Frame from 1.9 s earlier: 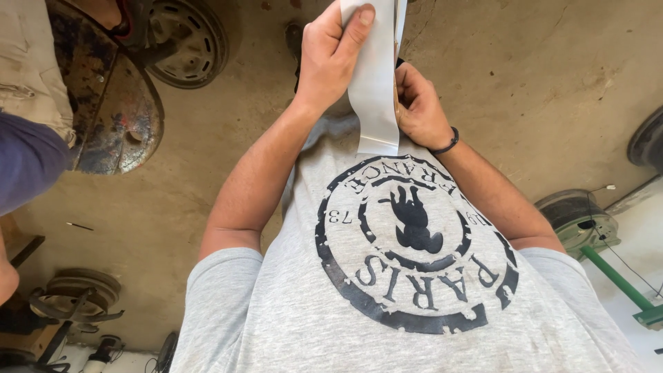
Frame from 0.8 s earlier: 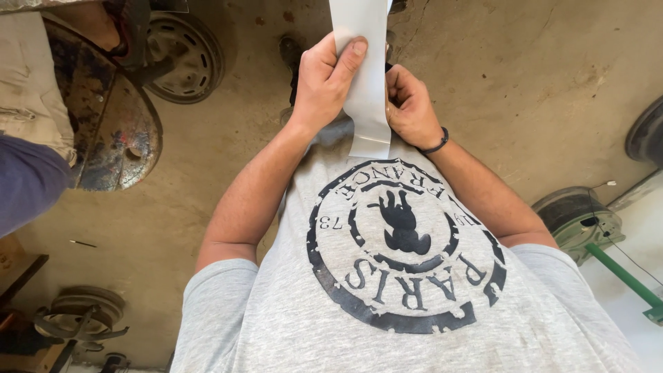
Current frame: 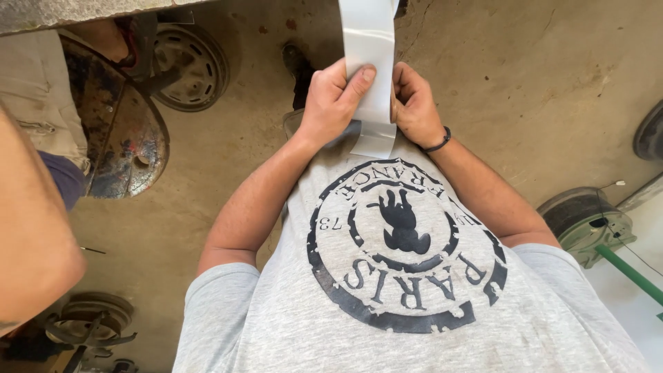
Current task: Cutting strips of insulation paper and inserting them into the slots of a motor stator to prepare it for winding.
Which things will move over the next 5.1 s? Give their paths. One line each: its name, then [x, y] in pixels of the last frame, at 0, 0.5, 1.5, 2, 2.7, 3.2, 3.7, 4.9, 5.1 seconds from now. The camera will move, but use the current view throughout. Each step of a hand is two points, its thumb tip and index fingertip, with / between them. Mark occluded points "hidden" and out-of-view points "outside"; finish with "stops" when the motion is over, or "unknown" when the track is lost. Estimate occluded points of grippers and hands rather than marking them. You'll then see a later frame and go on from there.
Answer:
long white insulation paper strip: [370, 52] [371, 50] [373, 41] [308, 31] [226, 29] [286, 88] [316, 87] [299, 116] [268, 125]
brass-handled scissors: hidden hidden [408, 45] [397, 21] [398, 67] [458, 86] [476, 23] [455, 39] [419, 38]
left hand: [371, 69]/[368, 86] [374, 81]/[362, 101] [380, 102]/[375, 124] [330, 64]/[337, 76] [199, 52]/[193, 16] [295, 113]/[287, 54] [366, 118]/[371, 98] [421, 27]/[436, 27] [383, 20]/[384, 2]
right hand: [382, 88]/[385, 89] [378, 90]/[395, 93] [384, 90]/[397, 91] [385, 83]/[384, 77] [366, 121]/[377, 102] [408, 111]/[430, 108] [429, 70]/[461, 64] [474, 108]/[465, 56] [435, 109]/[425, 65]

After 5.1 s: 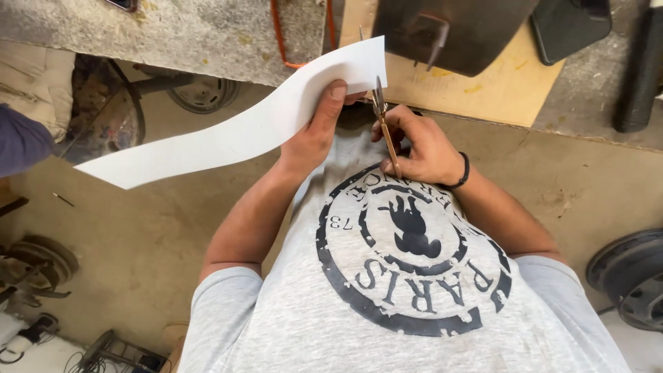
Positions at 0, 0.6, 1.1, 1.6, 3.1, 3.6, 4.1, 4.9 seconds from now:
long white insulation paper strip: [247, 135] [168, 42] [163, 41] [186, 56] hidden outside stops
brass-handled scissors: [380, 110] [328, 76] [340, 74] [351, 72] [380, 91] [474, 82] [465, 69] [470, 82]
small folded insulation paper piece: hidden hidden hidden hidden hidden outside outside [392, 96]
left hand: [341, 90]/[349, 78] [304, 49]/[310, 36] [316, 45]/[323, 28] [332, 61]/[330, 44] unknown
right hand: [378, 166]/[382, 131] [322, 130]/[337, 111] [332, 128]/[348, 110] [346, 132]/[353, 115] [387, 137]/[397, 121] [495, 119]/[510, 103] [502, 102]/[506, 92] [386, 113]/[393, 90]

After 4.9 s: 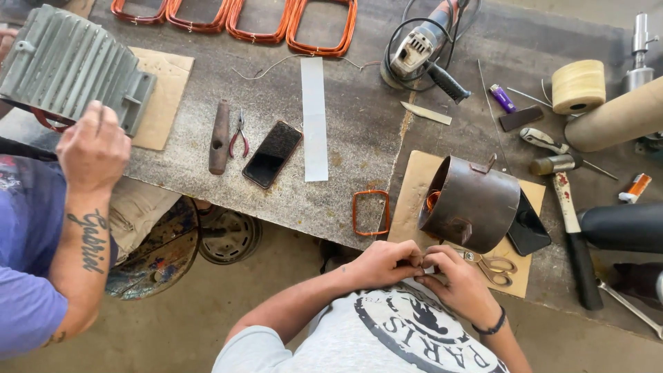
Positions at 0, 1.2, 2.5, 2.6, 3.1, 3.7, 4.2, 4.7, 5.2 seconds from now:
small folded insulation paper piece: [426, 267] [429, 277] [429, 289] [426, 287] [426, 283] [429, 291] [423, 284] [430, 283] [423, 268]
left hand: [419, 273]/[414, 261] [424, 278]/[430, 275] [421, 285]/[429, 277] [420, 285]/[428, 273] [421, 282]/[426, 277] [420, 285]/[418, 285] [420, 285]/[422, 281] [428, 282]/[426, 280] [379, 279]/[373, 281]
right hand: [421, 279]/[425, 263] [431, 276]/[431, 275] [425, 294]/[433, 281] [426, 293]/[433, 283] [429, 286]/[430, 280] [433, 291]/[438, 293] [426, 289]/[426, 283] [436, 286]/[435, 284] [432, 272]/[433, 268]

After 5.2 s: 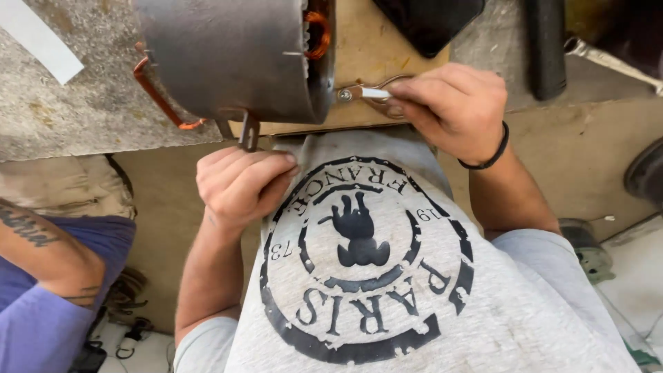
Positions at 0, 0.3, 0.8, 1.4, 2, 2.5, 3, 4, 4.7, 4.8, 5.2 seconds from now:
long white insulation paper strip: [39, 39] [39, 39] [39, 39] [39, 39] [39, 39] [39, 39] [39, 39] [39, 39] [104, 31] [109, 31] [136, 27]
brass-handled scissors: [350, 94] [350, 94] [350, 94] [350, 94] [350, 94] [350, 94] [350, 94] hidden hidden hidden [503, 55]
small folded insulation paper piece: [375, 93] [327, 55] [323, 52] [318, 48] [316, 52] [314, 47] [313, 40] hidden hidden hidden hidden
left hand: [297, 161]/[294, 160] [288, 165]/[282, 168] [264, 154]/[258, 154] [248, 70]/[244, 58] [248, 76]/[248, 60] [240, 75]/[243, 64] [152, 53]/[150, 49] [246, 51]/[250, 41] [208, 64]/[212, 43] [188, 69]/[185, 46] [175, 39]/[136, 8]
right hand: [392, 97]/[393, 85] [342, 58]/[346, 51] [338, 51]/[338, 54] [346, 33]/[332, 41] [326, 38]/[338, 34] [312, 42]/[328, 36] [339, 37]/[318, 38] [348, 60]/[317, 53] [448, 64]/[450, 62] [466, 65]/[466, 63] [537, 65]/[525, 67]

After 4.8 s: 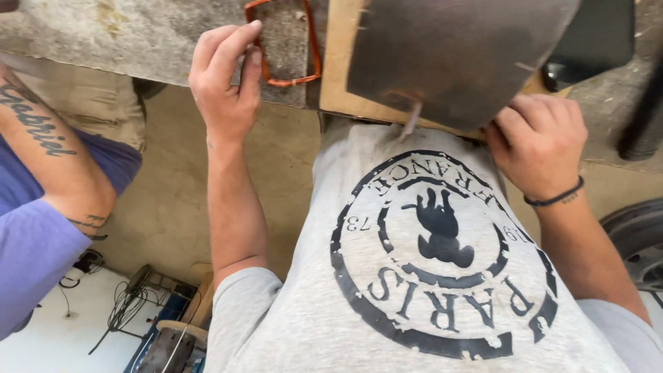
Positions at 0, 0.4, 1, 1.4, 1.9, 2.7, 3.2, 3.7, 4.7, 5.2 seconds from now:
long white insulation paper strip: outside outside [203, 17] [185, 51] [209, 123] [251, 118] [216, 163] [248, 176] [178, 137] [171, 138]
brass-handled scissors: hidden [520, 105] [507, 156] [391, 91] [330, 47] [353, 28] [380, 49] [449, 90] [338, 102] [326, 99]
left hand: [253, 46]/[258, 25] [239, 6]/outside [280, 85]/[259, 30] [223, 76]/[230, 62] [210, 122]/[220, 123] [219, 152]/[221, 154] [176, 152]/[194, 165] [194, 172]/[218, 170] [230, 89]/[216, 57] [237, 86]/[224, 47]
right hand: [493, 111]/[494, 110] [547, 124]/[537, 122] [506, 204]/[515, 188] [384, 148]/[388, 132] [340, 113]/[344, 91] [321, 59]/[344, 38] [353, 104]/[353, 60] [366, 137]/[390, 97] [326, 160]/[344, 123] [318, 150]/[332, 120]

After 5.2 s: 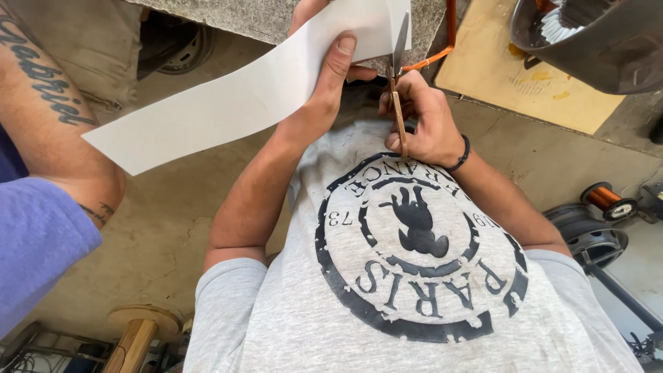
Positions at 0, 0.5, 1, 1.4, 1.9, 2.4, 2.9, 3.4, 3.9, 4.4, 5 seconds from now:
long white insulation paper strip: [259, 95] [257, 107] [255, 122] [270, 108] [245, 114] [246, 68] [252, 59] [251, 60] [253, 61] [245, 70] [232, 76]
brass-handled scissors: [395, 81] [397, 81] [401, 81] [398, 76] [391, 75] [378, 68] stops
left hand: [351, 39]/outside [355, 48]/outside [361, 50]/outside [359, 51]/outside [349, 42]/[348, 17] [333, 27]/[350, 49] [344, 17]/[351, 31] [345, 19]/[355, 24] [348, 19]/[356, 22] [349, 21]/[357, 22] [338, 22]/[356, 41]
right hand: [384, 135]/[396, 105] [389, 143]/[395, 107] [389, 145]/[399, 109] [382, 135]/[398, 113] [378, 129]/[391, 111] [371, 115]/[385, 109] [364, 118]/[379, 107] [364, 119]/[378, 104] [363, 117]/[381, 106] stops

